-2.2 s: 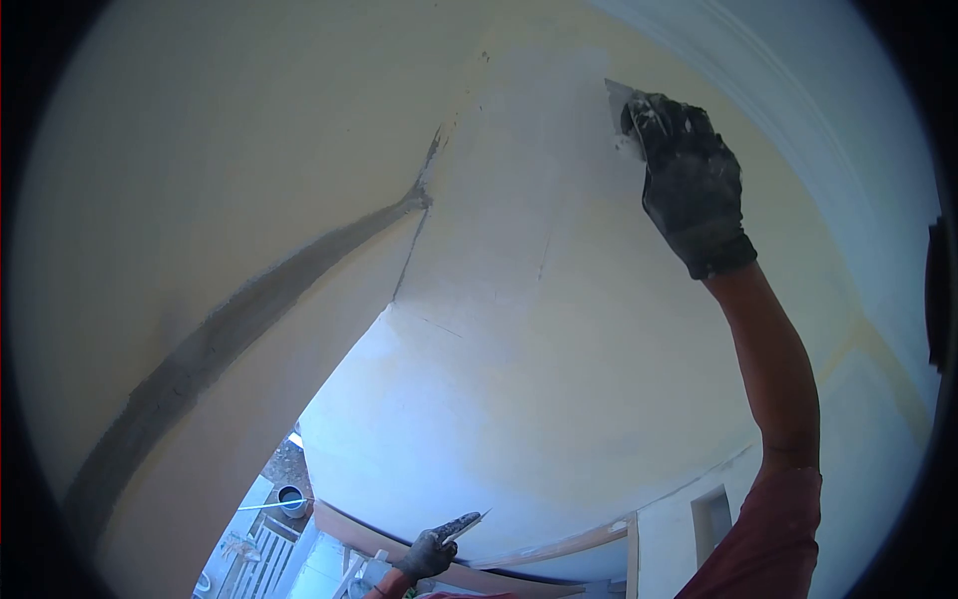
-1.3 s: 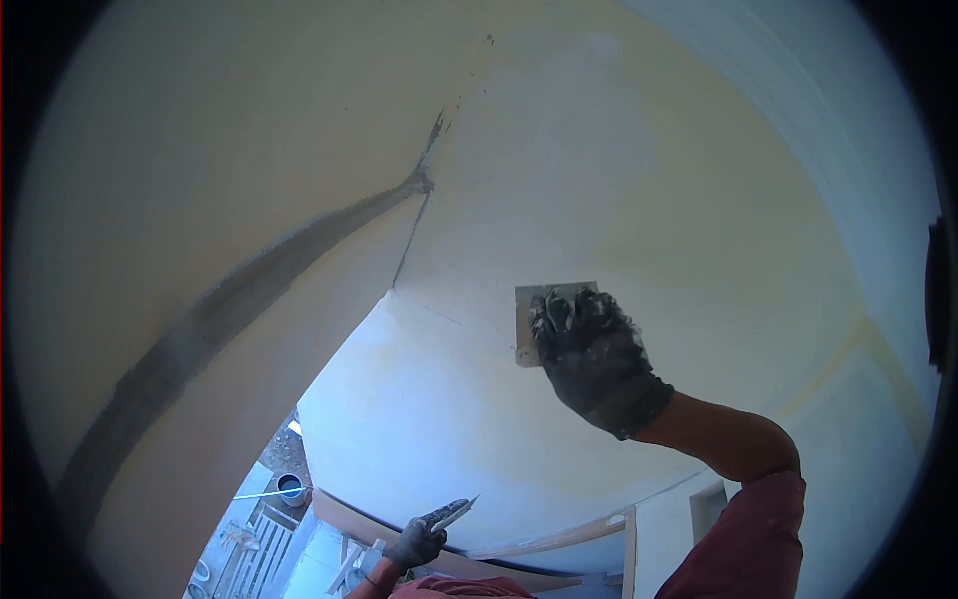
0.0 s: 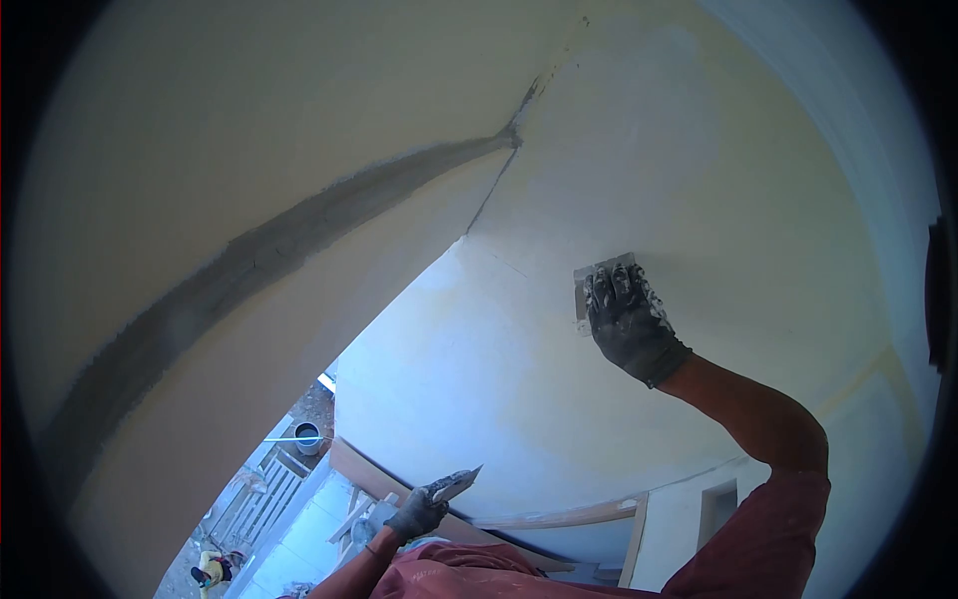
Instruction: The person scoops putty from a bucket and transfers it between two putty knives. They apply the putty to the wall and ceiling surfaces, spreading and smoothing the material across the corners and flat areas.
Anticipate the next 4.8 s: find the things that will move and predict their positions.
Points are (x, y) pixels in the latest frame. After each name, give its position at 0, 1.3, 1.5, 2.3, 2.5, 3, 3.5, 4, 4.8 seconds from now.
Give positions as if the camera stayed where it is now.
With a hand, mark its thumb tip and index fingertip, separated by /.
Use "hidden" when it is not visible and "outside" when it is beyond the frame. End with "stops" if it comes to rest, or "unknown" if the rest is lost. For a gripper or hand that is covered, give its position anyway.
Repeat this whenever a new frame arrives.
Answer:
small steel putty knife: (603, 291) (638, 154) (610, 234) (636, 286) (560, 374) (526, 435) (562, 447) (501, 448) (536, 358)
wide steel putty knife: (455, 484) (447, 489) (458, 487) (435, 476) (430, 463) (464, 463) (454, 425) (424, 461) (311, 505)
left hand: (453, 503)/(461, 481) (435, 508)/(440, 492) (449, 504)/(455, 490) (432, 494)/(439, 484) (432, 488)/(430, 463) (459, 489)/(456, 469) (447, 459)/(449, 434) (410, 472)/(443, 455) (318, 531)/(314, 528)
right hand: (605, 301)/(597, 272) (641, 195)/(638, 158) (608, 257)/(610, 223) (635, 315)/(641, 279) (561, 389)/(561, 367) (538, 463)/(536, 442) (562, 459)/(556, 445) (496, 473)/(499, 453) (541, 375)/(537, 355)

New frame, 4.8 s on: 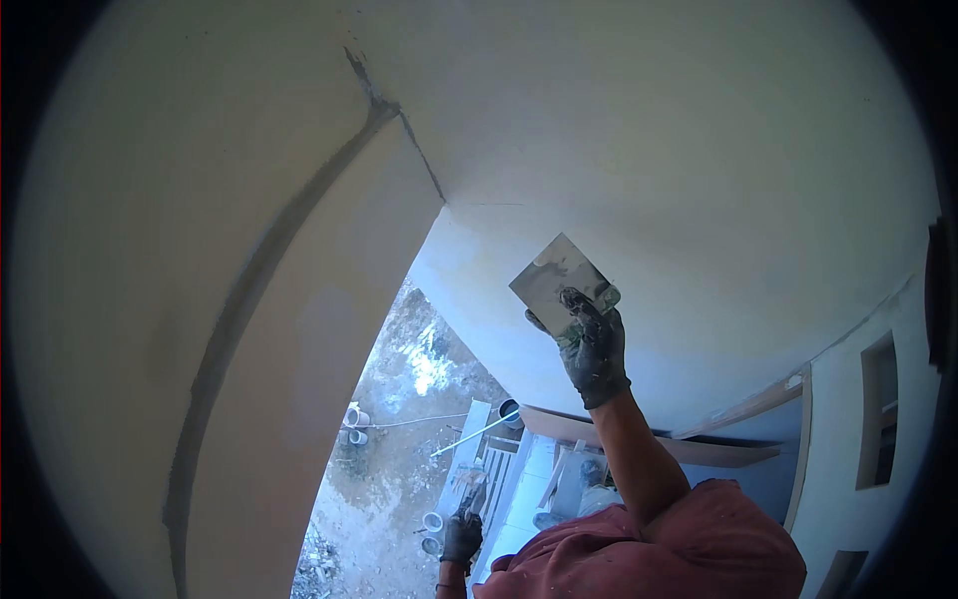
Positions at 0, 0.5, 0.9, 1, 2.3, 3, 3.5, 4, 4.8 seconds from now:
small steel putty knife: (563, 285) (585, 240) (572, 277) (628, 278) (603, 296) (470, 232) (523, 295) (460, 252) (462, 232)
wide steel putty knife: (465, 494) (453, 548) (448, 546) (446, 544) (438, 558) (460, 535) (471, 537) (475, 541) (476, 551)
left hand: (476, 515)/(475, 513) (458, 554)/(455, 548) (452, 557)/(443, 547) (452, 556)/(442, 545) (450, 554)/(441, 545) (464, 544)/(461, 543) (475, 548)/(475, 547) (478, 552)/(481, 549) (480, 563)/(476, 547)
right hand: (574, 301)/(567, 278) (563, 257)/(600, 234) (555, 302)/(577, 272) (603, 292)/(636, 268) (563, 289)/(574, 282) (463, 246)/(485, 216) (523, 323)/(519, 304) (461, 281)/(442, 252) (464, 263)/(445, 241)

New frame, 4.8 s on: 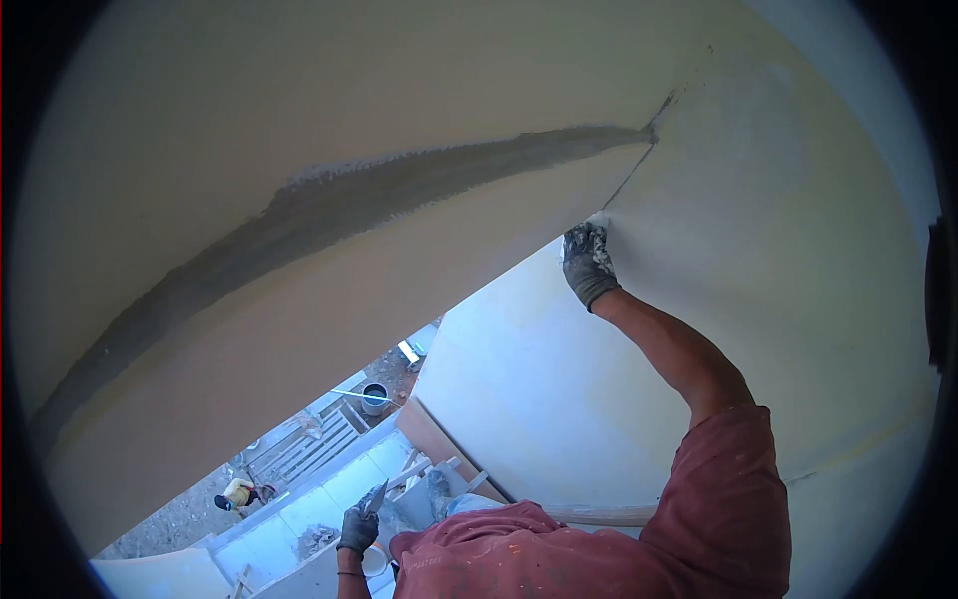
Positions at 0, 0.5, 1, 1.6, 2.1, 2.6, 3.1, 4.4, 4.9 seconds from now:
small steel putty knife: (590, 235) (554, 255) (585, 237) (632, 279) (623, 291) (653, 317) (664, 323) (562, 432) (579, 417)
wide steel putty knife: (373, 499) (364, 506) (376, 499) (403, 482) (384, 491) (409, 473) (415, 459) (502, 420) (533, 433)
left hand: (371, 513)/(374, 494) (366, 518)/(365, 495) (375, 513)/(377, 489) (401, 493)/(403, 482) (381, 502)/(382, 494) (405, 485)/(408, 475) (414, 468)/(416, 465) (494, 427)/(495, 423) (526, 458)/(532, 434)
right hand: (570, 254)/(573, 230) (544, 272)/(541, 250) (580, 253)/(576, 233) (623, 296)/(623, 273) (616, 307)/(617, 279) (641, 330)/(646, 306) (662, 337)/(663, 309) (578, 430)/(569, 431) (592, 415)/(583, 414)

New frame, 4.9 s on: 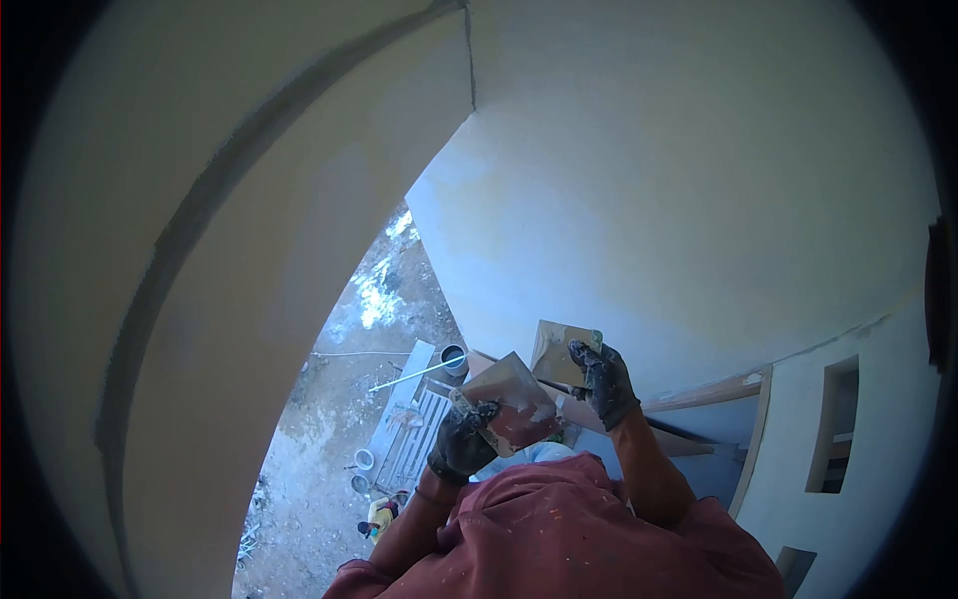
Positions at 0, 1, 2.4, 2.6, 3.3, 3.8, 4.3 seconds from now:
small steel putty knife: (566, 355) (543, 387) hidden (539, 254) (521, 260) (517, 190) (579, 298)
wide steel putty knife: (506, 404) (481, 394) hidden hidden hidden (280, 396) (285, 393)
left hand: (510, 432)/(502, 408) (486, 420)/(504, 382) unknown
right hand: (579, 348)/(571, 348) (568, 387)/(555, 373) unknown

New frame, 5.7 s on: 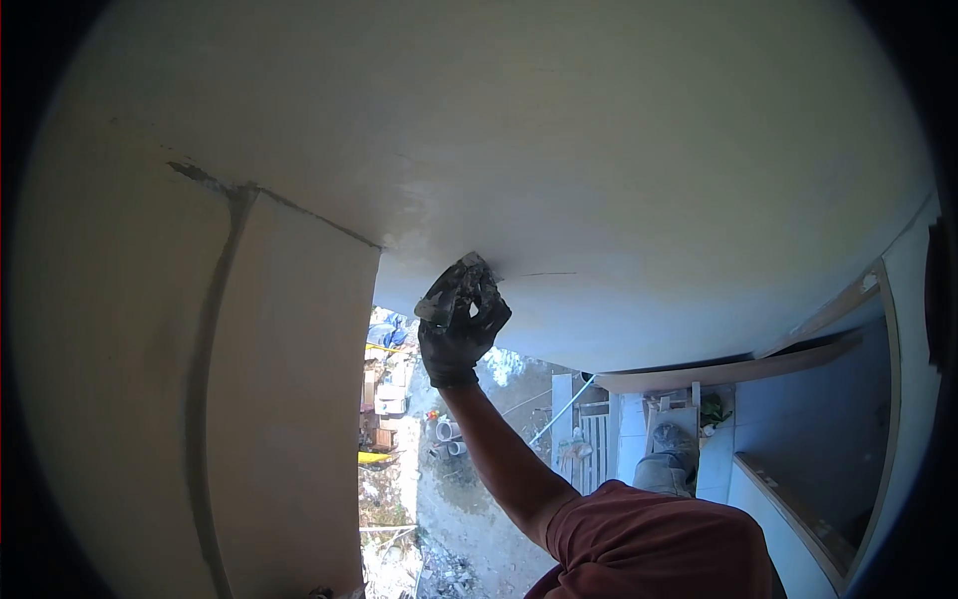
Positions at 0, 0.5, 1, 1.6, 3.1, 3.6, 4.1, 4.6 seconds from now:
small steel putty knife: hidden (472, 300) (668, 280) (595, 522) (688, 257) (667, 301) (682, 294) (697, 280)
wide steel putty knife: hidden outside outside (562, 539) (537, 526) (547, 518) (542, 528) (546, 543)

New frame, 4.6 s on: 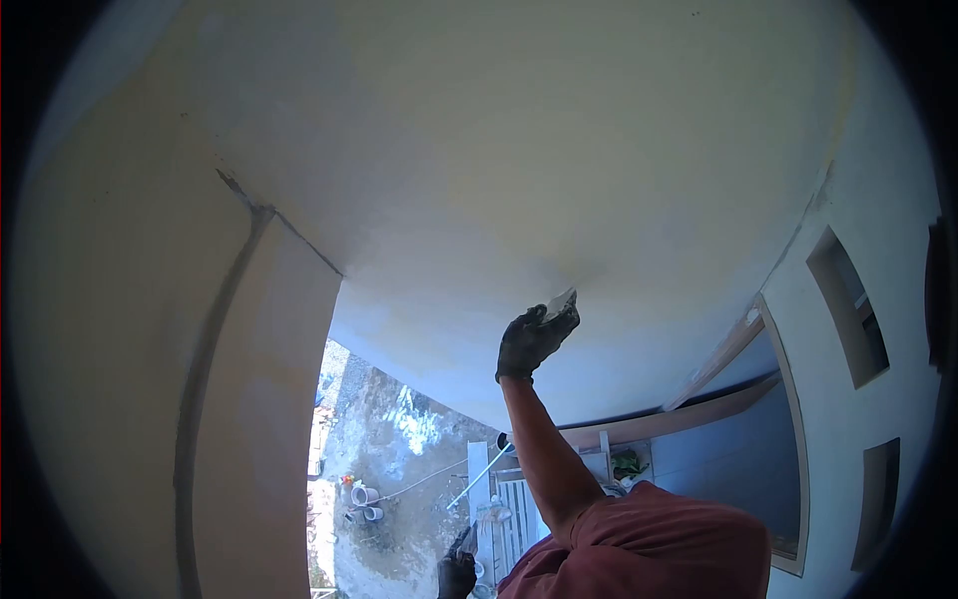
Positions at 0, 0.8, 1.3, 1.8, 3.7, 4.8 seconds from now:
small steel putty knife: (560, 305) (477, 462) (439, 492) (470, 451) (144, 189) (129, 126)
wide steel putty knife: (464, 541) (443, 497) (437, 513) (377, 531) hidden hidden
left hand: (466, 550)/(466, 532) (438, 506)/(439, 482) (454, 534)/(437, 521) (392, 549)/(378, 529) (457, 519)/(461, 502) (457, 513)/(449, 491)
right hand: (535, 308)/(565, 294) (479, 451)/(484, 457) (454, 496)/(422, 497) (481, 458)/(473, 451) (144, 215)/(145, 190) (118, 133)/(125, 125)

